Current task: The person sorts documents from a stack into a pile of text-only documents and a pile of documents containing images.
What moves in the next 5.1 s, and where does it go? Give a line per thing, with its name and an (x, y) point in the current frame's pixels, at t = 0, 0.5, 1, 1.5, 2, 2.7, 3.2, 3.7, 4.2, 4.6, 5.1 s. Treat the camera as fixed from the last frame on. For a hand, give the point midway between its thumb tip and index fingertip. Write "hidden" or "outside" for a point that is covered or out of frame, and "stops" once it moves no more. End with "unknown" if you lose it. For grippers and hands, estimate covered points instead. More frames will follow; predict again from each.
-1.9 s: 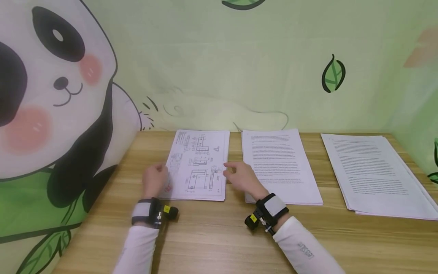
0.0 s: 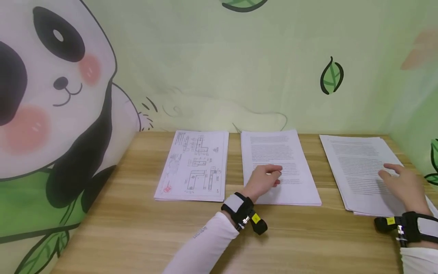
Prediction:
text-only sheet: (368, 174) (366, 173) (359, 172) (346, 166) (314, 144) (284, 147) (281, 164) stops
left hand: (274, 168) (308, 180) (324, 183) (313, 182) (280, 169) (246, 159) (245, 169) (241, 169) (241, 169) (239, 164) (262, 168)
right hand: (368, 165) (386, 172) (384, 171) (369, 166) (338, 149) (300, 157) (298, 164) (300, 166) (320, 160) (356, 161) (391, 179)

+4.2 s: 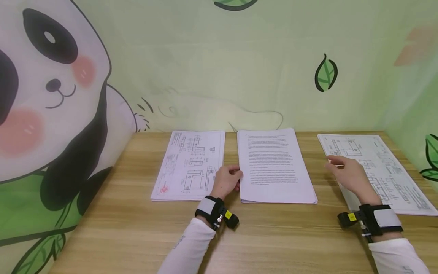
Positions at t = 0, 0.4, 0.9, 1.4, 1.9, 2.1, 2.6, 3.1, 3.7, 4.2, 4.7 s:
technical drawing sheet: (370, 173) (370, 173) (370, 173) (370, 173) (361, 165) (360, 165) (358, 166) (356, 166) (353, 165) (352, 159) (319, 135)
left hand: (237, 168) (235, 163) (258, 167) (316, 186) (332, 190) (330, 190) (326, 184) (324, 180) (326, 182) (317, 178) (279, 161)
right hand: (315, 158) (351, 158) (387, 175) (389, 177) (385, 175) (382, 175) (378, 173) (379, 168) (371, 169) (367, 162) unknown

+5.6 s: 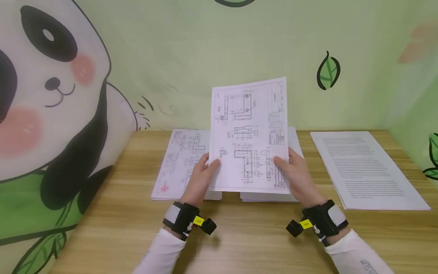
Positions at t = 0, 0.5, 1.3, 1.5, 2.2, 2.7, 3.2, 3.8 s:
technical drawing sheet: (249, 137) (209, 148) (193, 162) stops
left hand: (215, 154) (179, 159) (164, 164) (164, 165) (167, 162) (191, 155) (216, 155) (258, 163)
right hand: (268, 149) (230, 155) (216, 163) (215, 166) (218, 167) (254, 151) (310, 149) (369, 161)

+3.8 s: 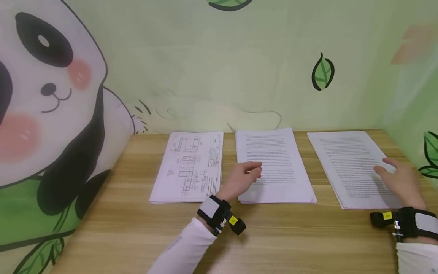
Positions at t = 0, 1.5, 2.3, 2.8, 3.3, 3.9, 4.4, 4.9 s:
text-only sheet: (357, 167) (337, 163) (330, 156) (296, 146) (277, 149) (271, 160) (271, 164) (273, 166)
left hand: (256, 164) (315, 176) (298, 171) (267, 164) (247, 165) (238, 172) stops

